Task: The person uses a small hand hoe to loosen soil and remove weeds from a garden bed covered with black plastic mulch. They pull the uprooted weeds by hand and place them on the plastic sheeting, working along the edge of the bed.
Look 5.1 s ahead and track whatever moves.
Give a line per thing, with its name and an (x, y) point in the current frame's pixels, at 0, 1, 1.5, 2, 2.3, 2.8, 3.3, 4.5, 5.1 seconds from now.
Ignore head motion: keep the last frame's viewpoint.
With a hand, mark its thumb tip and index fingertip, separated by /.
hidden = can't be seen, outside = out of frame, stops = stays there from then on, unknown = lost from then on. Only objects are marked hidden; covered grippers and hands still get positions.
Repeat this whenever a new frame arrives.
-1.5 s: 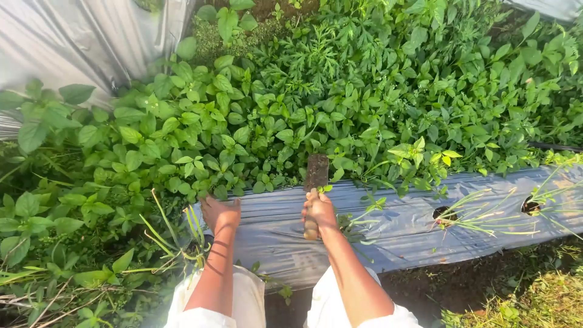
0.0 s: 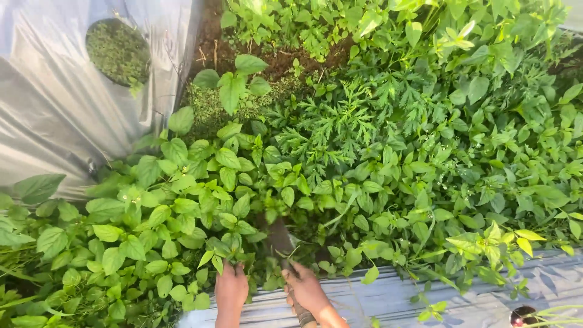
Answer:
small hand hoe with a flat blade and wooden handle: (286, 259) (291, 260) (287, 238) (284, 236) (284, 232) (282, 228) (291, 236) (277, 240) (286, 232)
bunch of small leafy weeds: (224, 253) (226, 248) (223, 244) (231, 242) (233, 243) (215, 252) (227, 261) (230, 256) (227, 253)
left hand: (237, 263)/(233, 261) (237, 261)/(243, 265) (242, 250)/(232, 241) (246, 252)/(249, 251) (248, 245)/(248, 252) (255, 266)/(230, 246) (244, 275)/(231, 278) (240, 263)/(241, 278) (235, 266)/(239, 278)
right hand: (284, 270)/(286, 264) (288, 269)/(291, 272) (283, 248)/(292, 246) (283, 256)/(283, 241) (281, 247)/(286, 237) (284, 241)/(287, 236) (290, 250)/(298, 243) (280, 256)/(281, 249) (287, 252)/(291, 241)

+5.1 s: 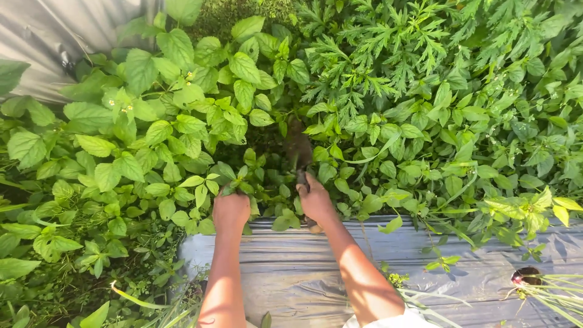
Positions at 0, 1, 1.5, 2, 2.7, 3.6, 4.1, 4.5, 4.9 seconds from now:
small hand hoe with a flat blade and wooden handle: (301, 169) (270, 196) (293, 172) (293, 177) (292, 163) (262, 196) (253, 200) (253, 193) (267, 186)
bunch of small leafy weeds: (232, 182) (205, 183) (198, 186) (217, 186) (212, 202) (209, 202) (213, 195) (208, 191) (176, 199)
left hand: (241, 196)/(244, 209) (222, 186)/(224, 202) (219, 179)/(220, 197) (242, 195)/(232, 206) (228, 224)/(214, 224) (226, 209)/(230, 219) (212, 192)/(220, 193) (195, 198)/(207, 190) (179, 197)/(169, 191)
right hand: (300, 189)/(304, 179) (279, 208)/(280, 198) (297, 189)/(300, 180) (303, 189)/(306, 180) (292, 176)/(296, 167) (279, 208)/(274, 199) (266, 209)/(260, 201) (268, 202)/(264, 192) (281, 198)/(281, 188)

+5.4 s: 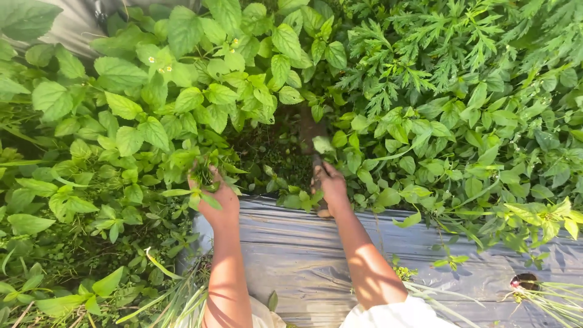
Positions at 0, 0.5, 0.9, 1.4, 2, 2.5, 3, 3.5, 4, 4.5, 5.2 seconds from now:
small hand hoe with a flat blade and wooden handle: (315, 155) (281, 153) (276, 153) (260, 179) (246, 172) (262, 154) (277, 136) (271, 135) (260, 134) (253, 140) (247, 149)
bunch of small leafy weeds: (204, 173) (226, 173) (225, 172) (228, 168) (197, 172) (193, 173) (196, 168) (187, 169) stops
left hand: (190, 184)/(192, 174) (221, 163)/(225, 163) (215, 176)/(221, 168) (213, 168)/(220, 159) (220, 171)/(211, 175) (215, 165)/(200, 184) (212, 168)/(198, 188) (202, 179)/(195, 181) (196, 186)/(195, 183) (193, 191)/(196, 185) (195, 194)/(197, 184)
right hand: (319, 167)/(323, 165) (285, 165)/(285, 158) (281, 162)/(280, 157) (257, 174)/(257, 172) (255, 183)/(253, 172) (269, 166)/(272, 161) (275, 147)/(275, 144) (269, 147)/(266, 146) (263, 148)/(261, 145) (257, 153)/(258, 150) (251, 158)/(250, 156)

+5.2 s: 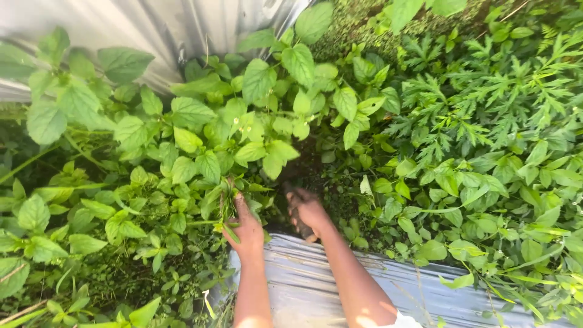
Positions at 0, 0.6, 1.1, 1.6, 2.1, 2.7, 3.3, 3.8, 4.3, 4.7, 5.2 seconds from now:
small hand hoe with a flat blade and wooden handle: (288, 187) (280, 185) (286, 183) (287, 179) (299, 171) (288, 175) (284, 176) (294, 171) (278, 176) (279, 177) (291, 168)
bunch of small leafy weeds: (228, 200) (226, 202) (223, 202) (218, 208) (224, 203) (223, 205) (221, 207) (217, 210) (215, 209) (216, 211) (211, 215)
left hand: (230, 224)/(233, 214) (234, 196)/(239, 196) (230, 199)/(251, 197) (224, 204)/(245, 211) (229, 203)/(252, 215) (232, 208)/(248, 213) (226, 205)/(232, 221) (224, 204)/(244, 206) (223, 206)/(242, 205) (225, 208)/(242, 206) (224, 208)/(236, 207)
right hand: (292, 196)/(290, 193) (280, 192)/(274, 193) (289, 193)/(280, 191) (288, 192)/(286, 190) (300, 182)/(296, 183) (289, 186)/(287, 183) (285, 187)/(280, 191) (293, 182)/(291, 182) (281, 187)/(280, 185) (280, 187)/(280, 184) (288, 181)/(285, 179)

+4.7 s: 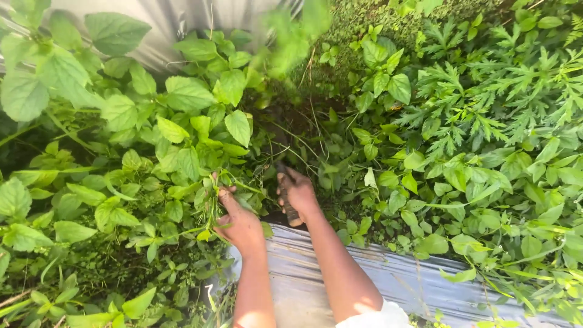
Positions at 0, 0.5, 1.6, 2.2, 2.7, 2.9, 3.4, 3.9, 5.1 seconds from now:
small hand hoe with a flat blade and wooden handle: (280, 164) (293, 155) (282, 165) (288, 156) (251, 177) (272, 173) (282, 172) (295, 164) (255, 207)
bunch of small leafy weeds: (214, 199) (209, 202) (193, 211) (188, 215) (185, 215) (185, 216) (180, 221) (183, 220) (78, 272)
left hand: (224, 196)/(241, 193) (223, 196)/(235, 194) (206, 202)/(209, 205) (202, 211)/(222, 216) (196, 208)/(207, 224) (197, 210)/(215, 219) (195, 215)/(208, 216) (209, 212)/(213, 214) (126, 302)/(80, 271)
right hand: (281, 175)/(281, 172) (290, 169)/(286, 167) (282, 178)/(278, 175) (288, 173)/(287, 169) (259, 193)/(262, 183) (279, 187)/(274, 189) (290, 186)/(291, 179) (293, 176)/(294, 174) (258, 223)/(261, 203)

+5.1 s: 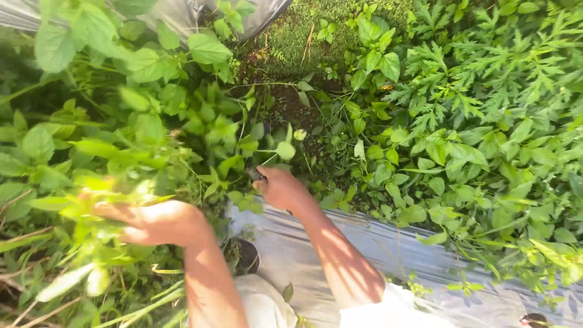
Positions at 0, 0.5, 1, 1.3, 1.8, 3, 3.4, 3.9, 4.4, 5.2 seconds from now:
small hand hoe with a flat blade and wooden handle: (253, 171) (293, 188) (297, 192) (299, 193) (318, 234) (289, 164) (297, 151) (271, 146) (239, 140) (223, 126)
bunch of small leafy weeds: (96, 214) (45, 280) outside outside outside hidden hidden hidden hidden hidden
tall broad-leaved weed clump: (87, 23) (87, 23) (87, 23) (87, 23) (87, 23) (87, 23) (104, 53) (33, 102) (89, 96) (83, 116)
left hand: (139, 234)/(100, 208) (33, 298)/(48, 312) outside (59, 295)/outside outside (169, 95)/(189, 71) (139, 101)/(169, 76) (120, 114)/(118, 113) (113, 116)/(120, 122) (106, 146)/(116, 146)
right hand: (255, 185)/(258, 169) (288, 213)/(290, 196) (288, 211)/(292, 197) (292, 210)/(288, 204) (317, 246)/(317, 262) (290, 178)/(294, 189) (296, 168)/(299, 175) (278, 163)/(275, 153) (244, 158)/(251, 152) (215, 143)/(225, 148)

